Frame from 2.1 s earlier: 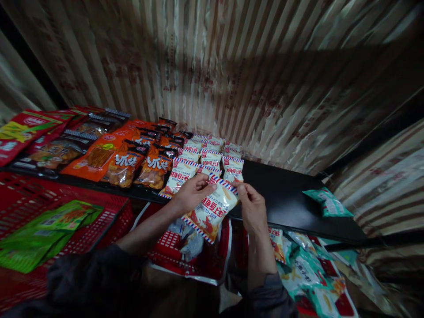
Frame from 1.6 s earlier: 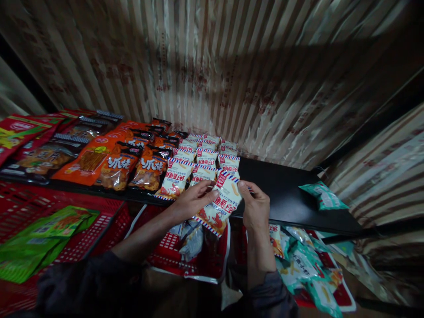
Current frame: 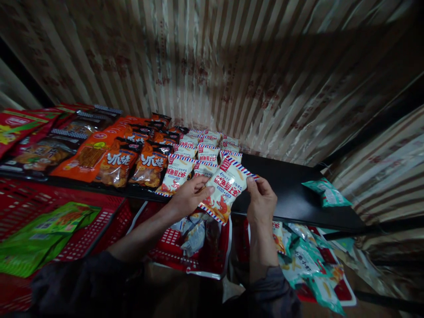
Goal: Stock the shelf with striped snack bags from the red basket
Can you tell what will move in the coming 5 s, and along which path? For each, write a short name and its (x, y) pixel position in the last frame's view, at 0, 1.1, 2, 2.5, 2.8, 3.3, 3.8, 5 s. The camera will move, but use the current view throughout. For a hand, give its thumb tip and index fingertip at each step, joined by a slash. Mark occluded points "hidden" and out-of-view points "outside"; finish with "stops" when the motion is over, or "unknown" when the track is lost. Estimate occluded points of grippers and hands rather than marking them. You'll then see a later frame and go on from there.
white snack bag with striped edges: (226, 189) (205, 166) (208, 168) (215, 166) (215, 165) (199, 173) (196, 173) (195, 174)
left hand: (219, 191)/(214, 188) (205, 170)/(203, 168) (208, 174)/(202, 171) (204, 171)/(194, 164) (201, 169)/(197, 160) (192, 159)/(193, 164) (183, 153)/(185, 163) (173, 150)/(177, 160)
right hand: (250, 179)/(250, 180) (223, 185)/(224, 181) (216, 186)/(221, 186) (218, 189)/(222, 186) (218, 193)/(218, 190) (208, 201)/(193, 198) (208, 200)/(196, 197) (196, 199)/(201, 212)

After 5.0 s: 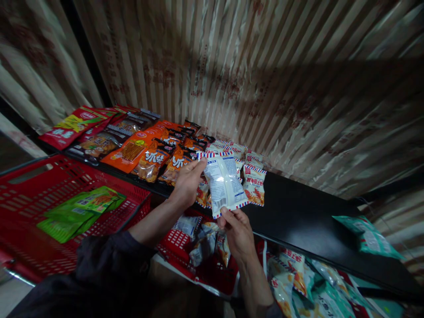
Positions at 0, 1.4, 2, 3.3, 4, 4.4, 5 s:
white snack bag with striped edges: (224, 183) (231, 189) (238, 194) (240, 194) (251, 187) (256, 193) (260, 188)
left hand: (209, 156)/(209, 166) (236, 185)/(232, 179) (241, 196)/(236, 188) (246, 203)/(240, 191) (240, 193)/(243, 188) (237, 198)/(237, 189) (242, 200)/(236, 193)
right hand: (222, 207)/(224, 221) (243, 199)/(242, 190) (248, 197)/(244, 190) (256, 200)/(252, 196) (235, 202)/(251, 185) (254, 200)/(255, 189) (266, 196)/(263, 188)

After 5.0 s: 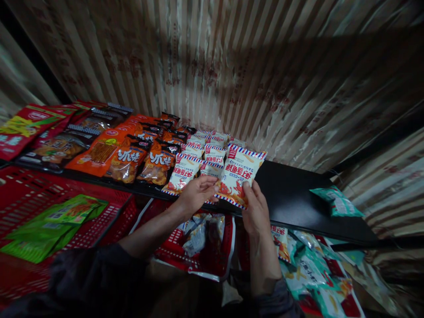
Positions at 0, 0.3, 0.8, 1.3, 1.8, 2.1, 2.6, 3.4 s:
white snack bag with striped edges: (240, 175) (238, 169) (252, 174) (259, 181) (247, 177) (242, 179) stops
left hand: (223, 189)/(218, 183) (226, 189)/(220, 181) (240, 196)/(238, 183) (253, 208)/(251, 185) (240, 200)/(237, 182) (235, 200)/(234, 185) stops
right hand: (245, 181)/(243, 174) (243, 187)/(249, 174) (261, 189)/(261, 179) (271, 192)/(268, 185) (254, 190)/(253, 183) (250, 190)/(249, 183) (246, 190)/(247, 184) (244, 187)/(248, 182)

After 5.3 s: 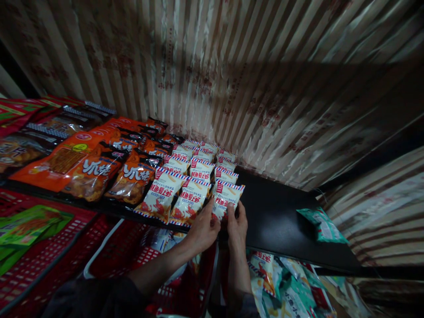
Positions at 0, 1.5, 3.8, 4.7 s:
left hand: (218, 222)/(216, 196) (215, 235)/(225, 229) (172, 270)/(181, 265) (177, 240)/(187, 239)
right hand: (232, 204)/(236, 199) (232, 206)/(237, 198) (196, 248)/(194, 242) (215, 237)/(199, 235)

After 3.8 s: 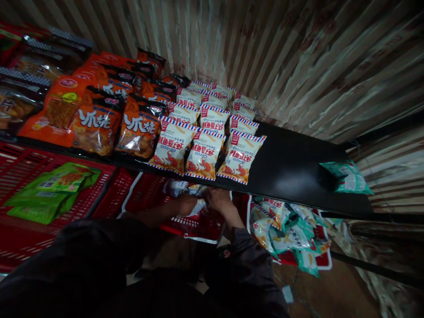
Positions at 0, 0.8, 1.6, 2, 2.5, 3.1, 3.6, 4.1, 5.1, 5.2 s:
white snack bag with striped edges: (193, 203) (201, 206) (216, 192) (215, 195) (220, 189) (231, 181) (228, 185) (226, 169) (228, 166) (223, 158)
left hand: (190, 210)/(197, 206) (192, 189)/(202, 188) (202, 194)/(206, 188) (198, 195)/(201, 191) (203, 183)/(199, 185) (208, 193)/(209, 193) (224, 200)/(232, 183) (220, 181)/(228, 170) (219, 176)/(227, 163) (215, 167)/(222, 155)
right hand: (210, 195)/(207, 190) (231, 186)/(213, 185) (247, 168)/(241, 172) (246, 168)/(240, 173) (252, 165)/(244, 168) (262, 163)/(256, 162) (256, 164)/(249, 167) (249, 167)/(257, 147) (248, 164)/(247, 152) (241, 166)/(243, 151)

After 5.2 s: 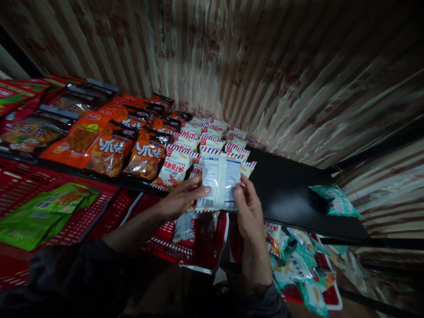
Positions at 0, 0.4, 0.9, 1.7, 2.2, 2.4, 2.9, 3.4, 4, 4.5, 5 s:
white snack bag with striped edges: (219, 181) (211, 167) (196, 175) (192, 188) (196, 188) (194, 186) (191, 186) (196, 184) (198, 179) (190, 176) (192, 176)
left hand: (213, 188)/(219, 178) (204, 176)/(209, 167) (185, 156)/(188, 156) (184, 160)/(183, 167) (185, 159)/(186, 165) (183, 158)/(184, 164) (183, 158)/(184, 164) (181, 159)/(182, 168) (171, 151)/(178, 147) (171, 149)/(179, 141) (178, 149)/(178, 163)
right hand: (235, 188)/(237, 175) (214, 191)/(213, 190) (210, 196)/(209, 196) (218, 194)/(217, 199) (228, 193)/(228, 207) (224, 191)/(224, 190) (221, 196)/(220, 180) (225, 193)/(229, 186) (222, 220)/(211, 221) (187, 217)/(169, 216) (187, 211)/(174, 209)

